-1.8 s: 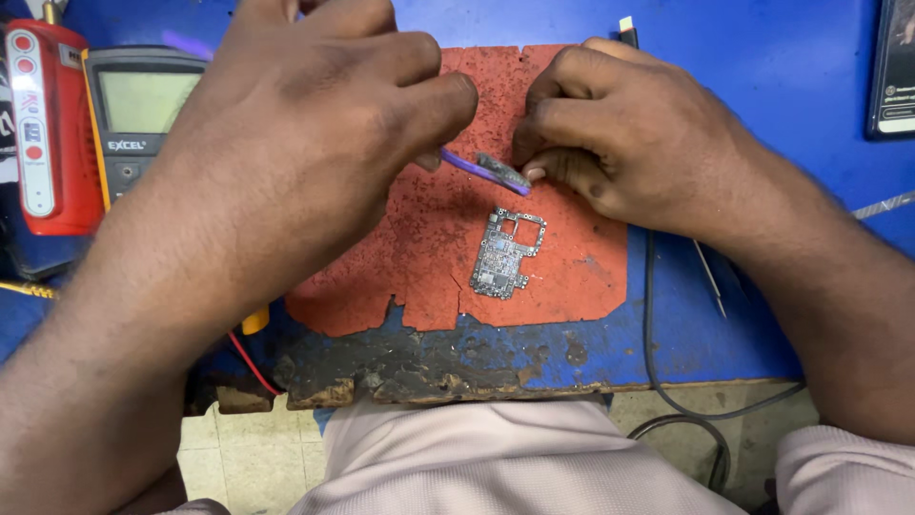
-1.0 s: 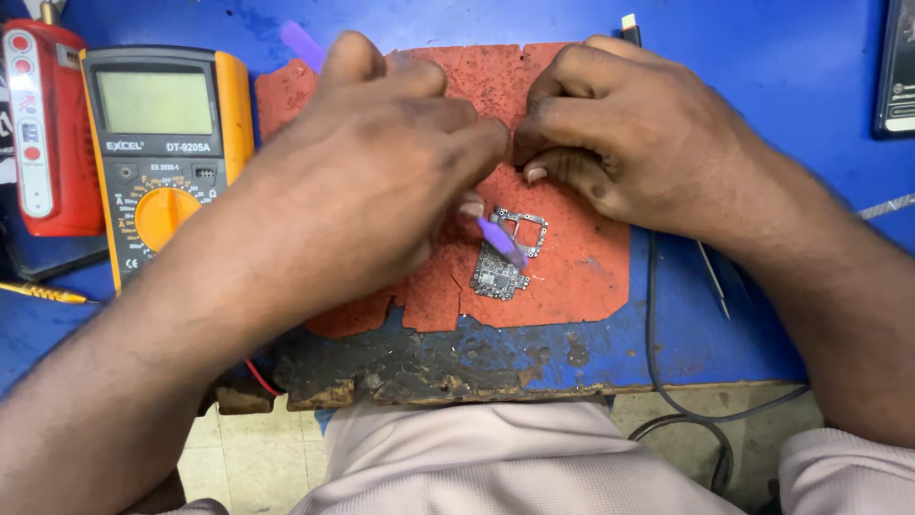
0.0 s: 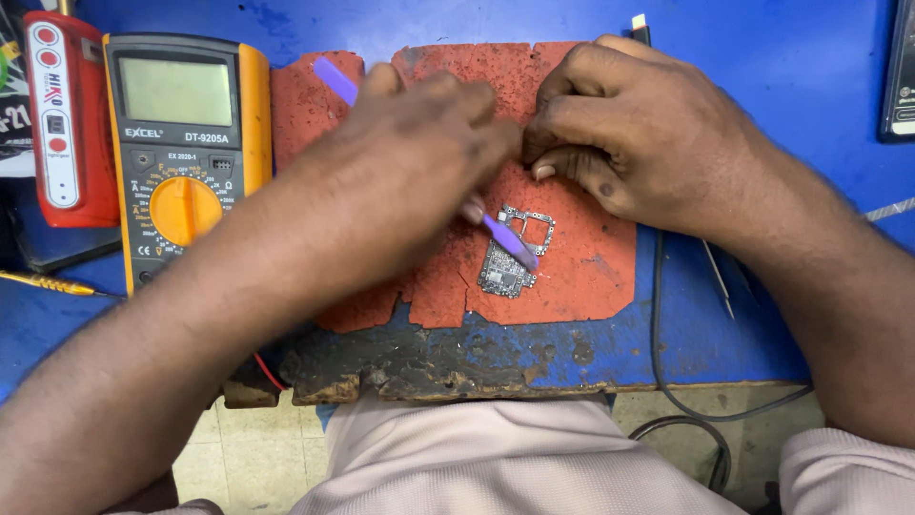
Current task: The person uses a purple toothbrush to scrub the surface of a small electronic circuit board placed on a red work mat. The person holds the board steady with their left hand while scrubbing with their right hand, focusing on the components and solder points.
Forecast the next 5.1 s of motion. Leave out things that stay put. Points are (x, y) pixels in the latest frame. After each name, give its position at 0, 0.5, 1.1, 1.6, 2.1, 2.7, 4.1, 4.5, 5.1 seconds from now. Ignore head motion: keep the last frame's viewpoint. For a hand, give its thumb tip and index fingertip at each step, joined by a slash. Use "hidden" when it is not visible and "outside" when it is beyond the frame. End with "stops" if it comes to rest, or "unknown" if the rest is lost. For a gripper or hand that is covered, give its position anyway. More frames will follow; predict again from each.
purple toothbrush: (490, 223) (472, 198) (468, 188) (470, 204) (480, 231) (477, 228) (497, 243) (463, 210) (466, 219)
left hand: (478, 186)/(498, 153) (452, 188)/(461, 162) (468, 176)/(472, 158) (452, 178)/(452, 176) (458, 185)/(475, 178) (465, 183)/(479, 175) (458, 203)/(478, 189) (456, 195)/(463, 184) (453, 199)/(454, 190)

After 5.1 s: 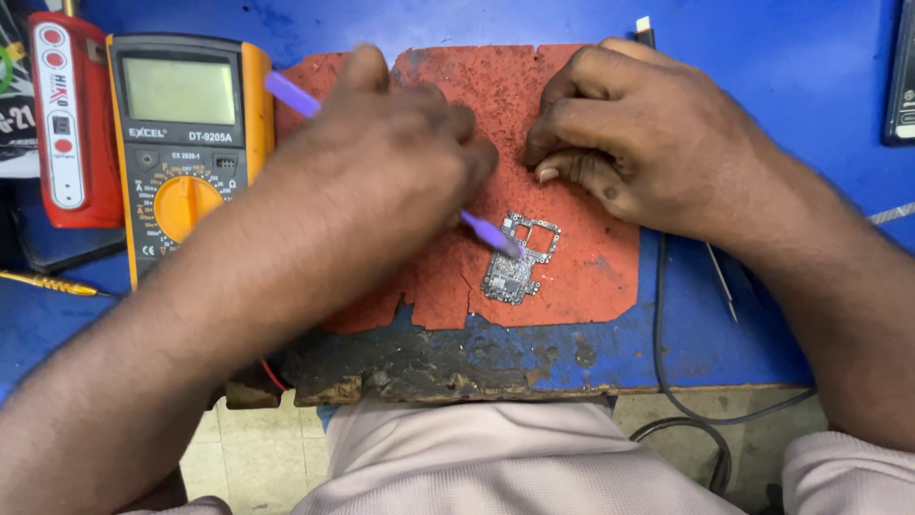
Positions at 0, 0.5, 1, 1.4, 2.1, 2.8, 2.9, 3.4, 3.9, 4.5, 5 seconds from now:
purple toothbrush: (472, 220) (497, 252) (475, 230) (496, 260) (477, 244) (470, 237) (495, 261) (479, 224) (497, 247) (476, 159) (484, 157)
left hand: (459, 200)/(459, 190) (451, 209)/(459, 197) (446, 205)/(446, 202) (452, 216)/(456, 217) (445, 214)/(455, 215) (432, 221)/(442, 212) (451, 227)/(455, 218) (463, 202)/(463, 199) (466, 220)/(466, 216) (390, 161)/(434, 135) (441, 137)/(443, 122)

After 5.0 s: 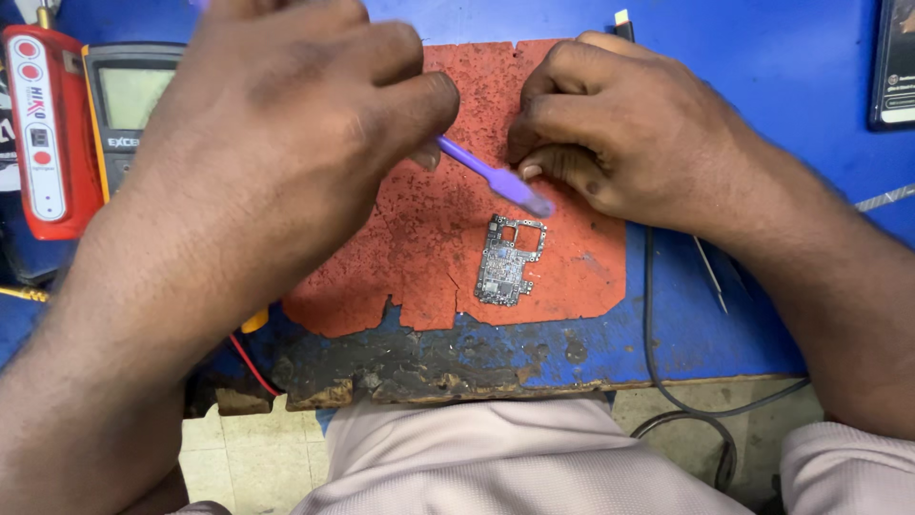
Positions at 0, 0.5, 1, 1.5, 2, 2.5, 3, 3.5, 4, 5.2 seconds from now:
purple toothbrush: (463, 156) (469, 236) (466, 223) (470, 227) (474, 236) (467, 215) (458, 213) (466, 257) (476, 230) (471, 238)
left hand: (420, 137)/(421, 122) (444, 189)/(444, 185) (459, 186)/(454, 165) (423, 176)/(424, 171) (456, 168)/(457, 154) (432, 176)/(441, 156) (419, 174)/(437, 160) (454, 192)/(454, 189) (439, 177)/(433, 171) (448, 181)/(453, 164)

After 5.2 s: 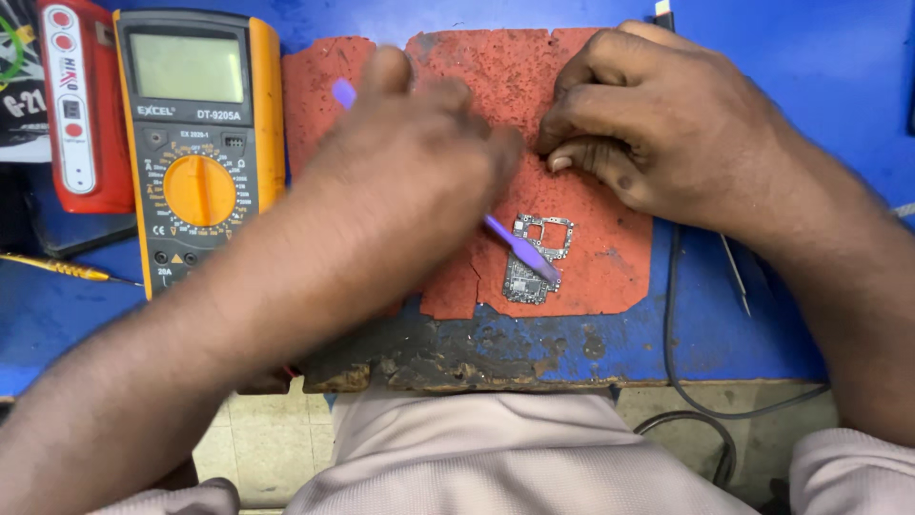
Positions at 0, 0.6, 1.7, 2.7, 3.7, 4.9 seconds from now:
purple toothbrush: (500, 230) (496, 206) (500, 239) (508, 227) (508, 252) (501, 234)
left hand: (480, 171)/(485, 154) (466, 169)/(461, 152) (472, 197)/(457, 182) (473, 191)/(462, 175) (482, 209)/(466, 200) (457, 211)/(441, 193)

